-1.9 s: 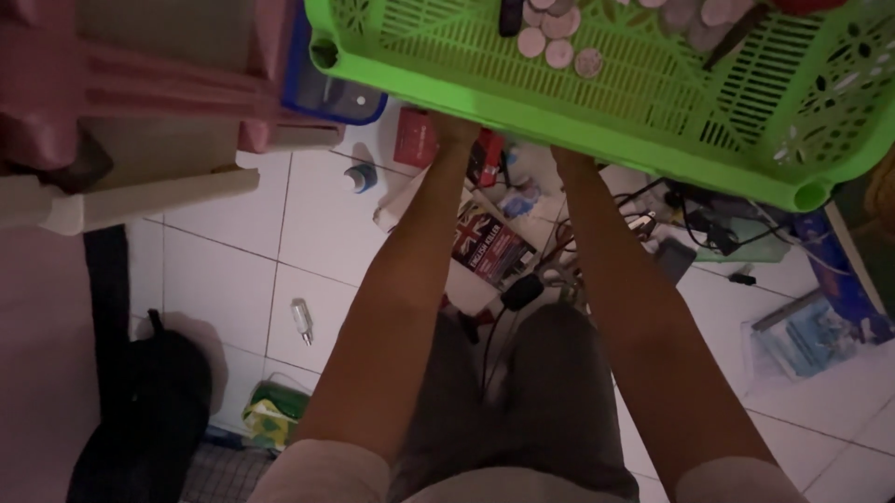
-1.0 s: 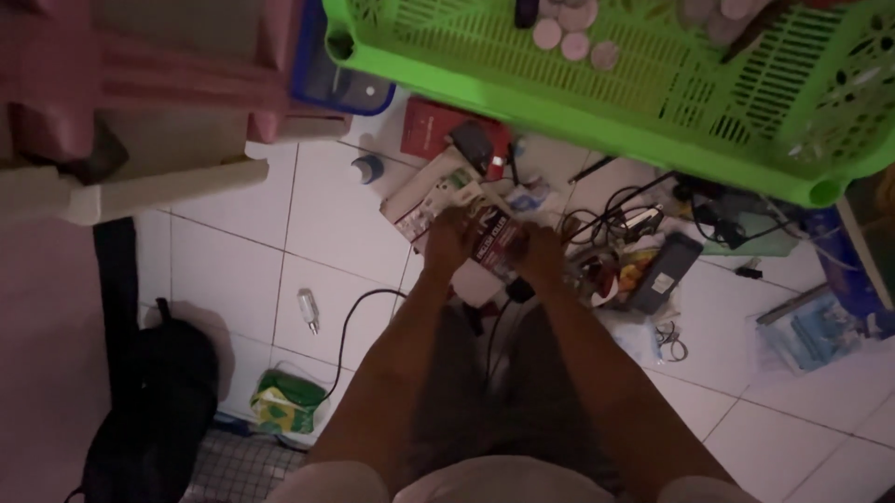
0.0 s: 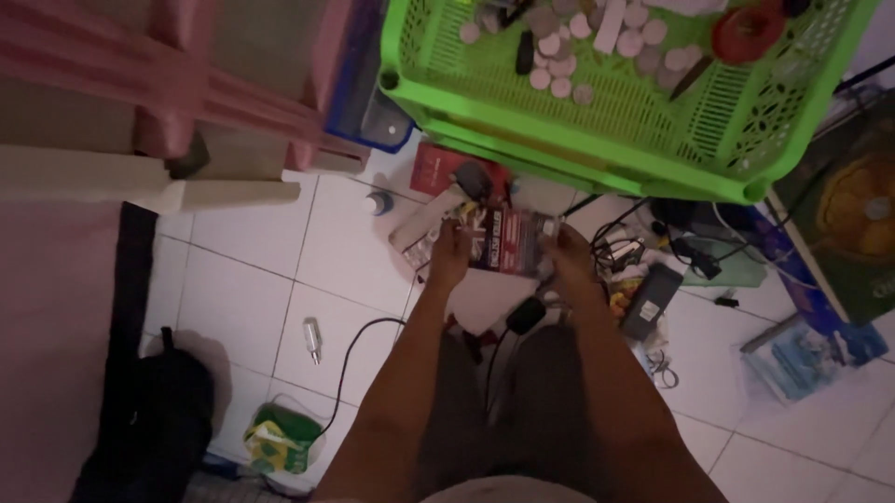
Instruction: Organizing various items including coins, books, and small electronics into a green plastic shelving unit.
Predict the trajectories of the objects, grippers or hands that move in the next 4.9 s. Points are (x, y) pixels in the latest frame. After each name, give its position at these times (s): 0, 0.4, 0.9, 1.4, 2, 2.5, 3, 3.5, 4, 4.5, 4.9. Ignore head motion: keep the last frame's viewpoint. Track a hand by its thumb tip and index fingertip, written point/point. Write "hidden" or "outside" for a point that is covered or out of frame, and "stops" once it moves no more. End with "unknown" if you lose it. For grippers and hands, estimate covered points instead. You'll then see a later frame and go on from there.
English Killer book: (503, 240) (505, 210) (507, 209) (510, 236) (524, 240) (536, 219) (521, 200) hidden hidden hidden hidden
left hand: (466, 229)/(461, 226) (452, 200)/(452, 192) (448, 197)/(450, 190) (474, 196)/(470, 189) (523, 180)/(506, 174) (498, 233)/(497, 243) (483, 183)/(469, 179) (502, 143)/(501, 129) (518, 114)/(514, 101) (511, 112)/(509, 104) (489, 137)/(485, 125)
right hand: (540, 234)/(547, 226) (557, 216)/(573, 197) (565, 213)/(569, 187) (567, 224)/(568, 217) (565, 211)/(556, 198) (573, 210)/(575, 199) (571, 190)/(569, 184) (577, 149)/(576, 146) (588, 123)/(585, 115) (574, 126)/(575, 123) (562, 151)/(566, 151)

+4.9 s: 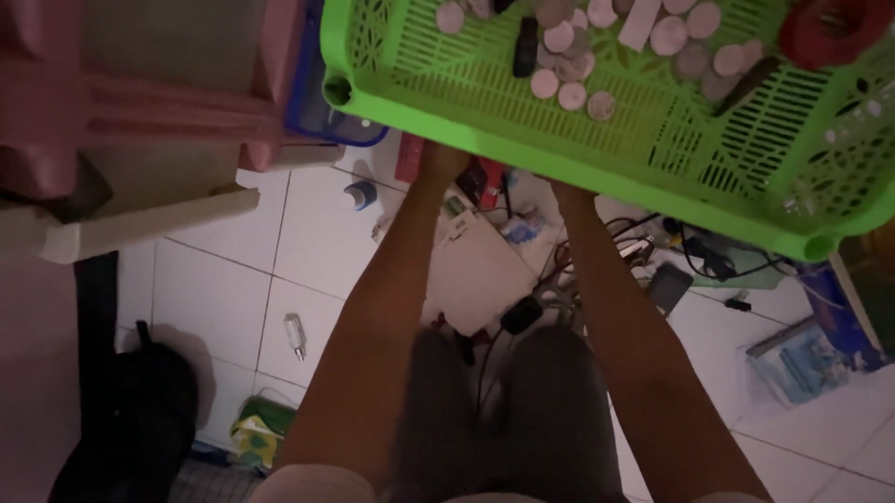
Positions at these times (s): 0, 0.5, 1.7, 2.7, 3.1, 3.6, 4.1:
white printed paper booklet: (466, 268) (466, 268) (466, 268) (466, 268) (444, 230) (450, 193) (502, 198)
bunch of small white packets: (454, 212) (438, 217) (455, 269) (512, 285) (531, 290) stops
left hand: (471, 131)/(466, 116) (430, 231)/(415, 207) (453, 271)/(456, 253) (418, 279)/(391, 274) (418, 273)/(391, 261) (453, 280)/(427, 266) (463, 272)/(452, 247)
right hand: (554, 153)/(559, 150) (476, 220)/(469, 200) (460, 283)/(456, 255) (497, 274)/(502, 241) (451, 295)/(462, 249) (453, 302)/(459, 271) (505, 297)/(510, 273)

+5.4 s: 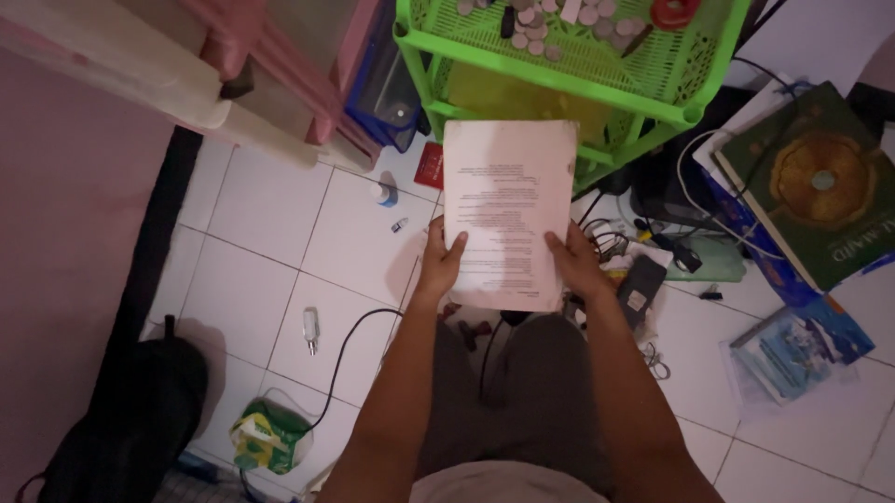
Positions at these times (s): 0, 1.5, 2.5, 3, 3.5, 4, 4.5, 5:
white printed paper booklet: (509, 214) (494, 165) (499, 156) (500, 167) hidden hidden hidden hidden
blue illustrated book: (797, 347) (797, 347) (797, 347) (797, 347) (797, 347) (797, 347) (797, 347) (825, 331)
left hand: (465, 234)/(454, 215) (455, 184)/(454, 173) (481, 148)/(476, 138) (488, 157)/(474, 142) (480, 207)/(482, 206) (525, 267)/(530, 272) (658, 306)/(654, 298) (744, 317)/(736, 305)
right hand: (547, 232)/(548, 214) (542, 194)/(552, 168) (556, 160)/(573, 151) (552, 174)/(563, 164) (560, 207)/(569, 199) (663, 281)/(657, 270) (819, 361)/(821, 352) (811, 364)/(841, 385)

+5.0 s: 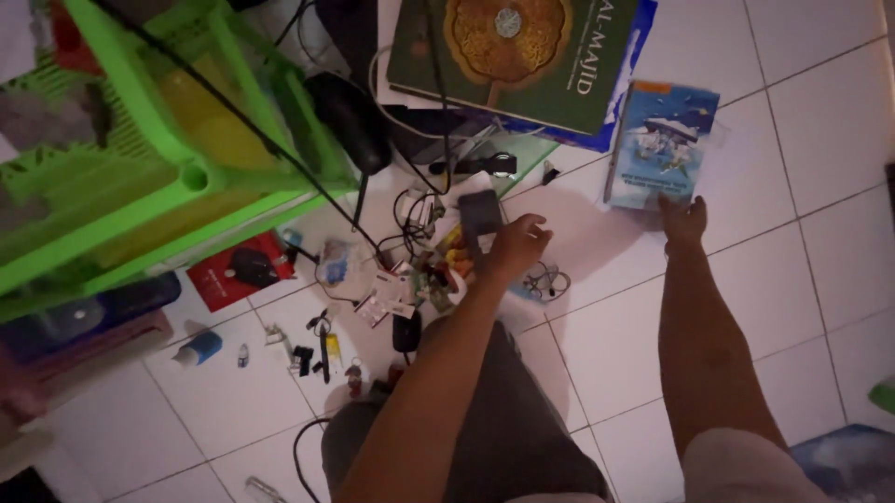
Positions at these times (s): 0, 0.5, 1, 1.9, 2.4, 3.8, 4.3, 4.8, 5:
blue illustrated book: (663, 147) (663, 156) (493, 242) (276, 321) (275, 318) (235, 219) (238, 218) (216, 232) (216, 232)
left hand: (551, 233)/(543, 220) (541, 237)/(526, 207) (463, 288)/(442, 255) (234, 413)/(194, 375) (203, 386)/(194, 362) (188, 250)/(166, 247) (205, 236)/(158, 235) (291, 282)/(265, 266) (322, 289)/(304, 274)
right hand: (663, 194)/(701, 192) (650, 211)/(662, 197) (520, 296)/(526, 264) (311, 311)/(310, 257) (301, 289)/(298, 243) (294, 204)/(298, 172) (287, 193)/(293, 176) (306, 258)/(302, 225) (357, 261)/(351, 232)

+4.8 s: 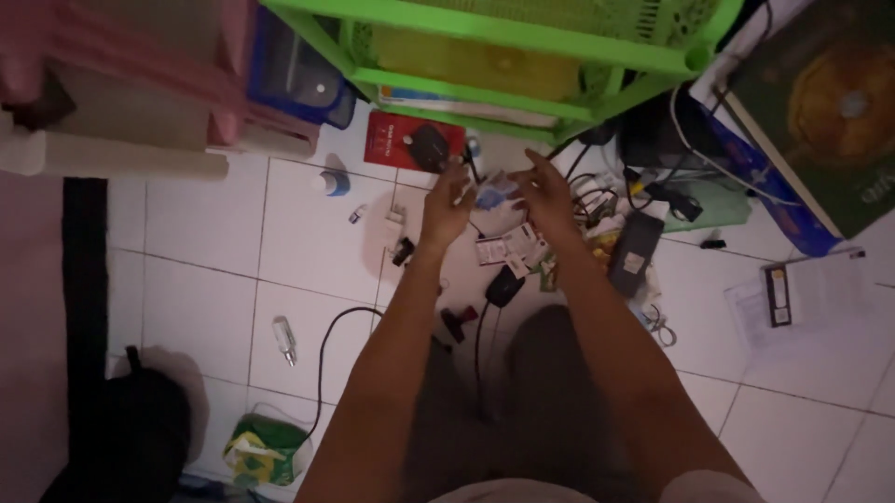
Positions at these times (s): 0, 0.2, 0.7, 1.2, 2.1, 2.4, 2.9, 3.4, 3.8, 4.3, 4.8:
dark gray calculator cover: (635, 254) (635, 254) (629, 259) (628, 248) (536, 234) (511, 228) (466, 189) (454, 195) (454, 207) (503, 213) (511, 203)
white scientific calculator: hidden hidden hidden hidden (561, 320) (529, 339) (529, 318) (502, 342) (514, 315) (509, 315) (485, 347)
left hand: (473, 190)/(461, 162) (496, 213)/(488, 191) (593, 268)/(595, 248) (617, 279)/(611, 275) (571, 275)/(528, 233) (542, 284)/(483, 232) (454, 246)/(448, 211) (405, 272)/(451, 231) (409, 265)/(443, 232) (511, 327)/(470, 252) (532, 280)/(469, 219)
right hand: (520, 177)/(530, 148) (557, 208)/(563, 181) (653, 266)/(659, 255) (625, 277)/(656, 261) (570, 314)/(556, 282) (547, 336)/(526, 299) (562, 347)/(520, 322) (552, 358)/(490, 343) (541, 329)/(546, 307) (532, 283)/(528, 276) (491, 338)/(485, 301)

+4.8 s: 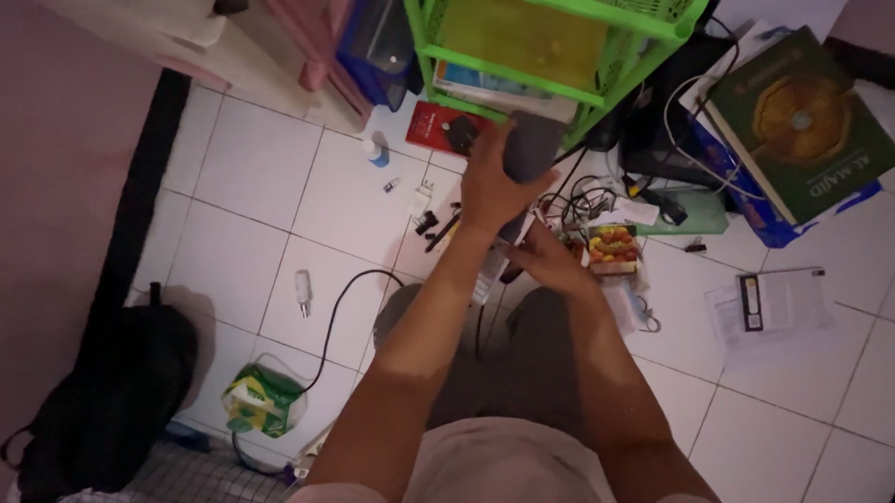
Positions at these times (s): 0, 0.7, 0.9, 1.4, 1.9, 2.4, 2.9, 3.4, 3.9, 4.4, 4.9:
dark gray calculator cover: (527, 165) (532, 169) (529, 168) (519, 154) (511, 132) (502, 107) (483, 100) (479, 96) (474, 96) (475, 98) (477, 110)
white scientific calculator: (499, 260) (505, 260) (506, 259) (505, 250) (505, 222) (500, 196) (503, 165) (500, 168) (501, 172) (501, 176) (503, 180)
left hand: (551, 171)/(507, 118) (559, 186)/(520, 126) (555, 185)/(513, 130) (545, 168)/(502, 114) (538, 144)/(491, 101) (528, 122)/(482, 78) (498, 106)/(469, 79) (473, 91)/(473, 65) (464, 97)/(474, 70) (469, 97)/(468, 70) (480, 111)/(473, 80)
right hand: (506, 251)/(503, 220) (510, 270)/(507, 221) (514, 262)/(511, 225) (517, 247)/(522, 202) (512, 217)/(518, 171) (508, 197)/(517, 153) (505, 189)/(505, 158) (492, 188)/(503, 148) (490, 192)/(500, 151) (493, 196)/(502, 154) (494, 200)/(503, 159)

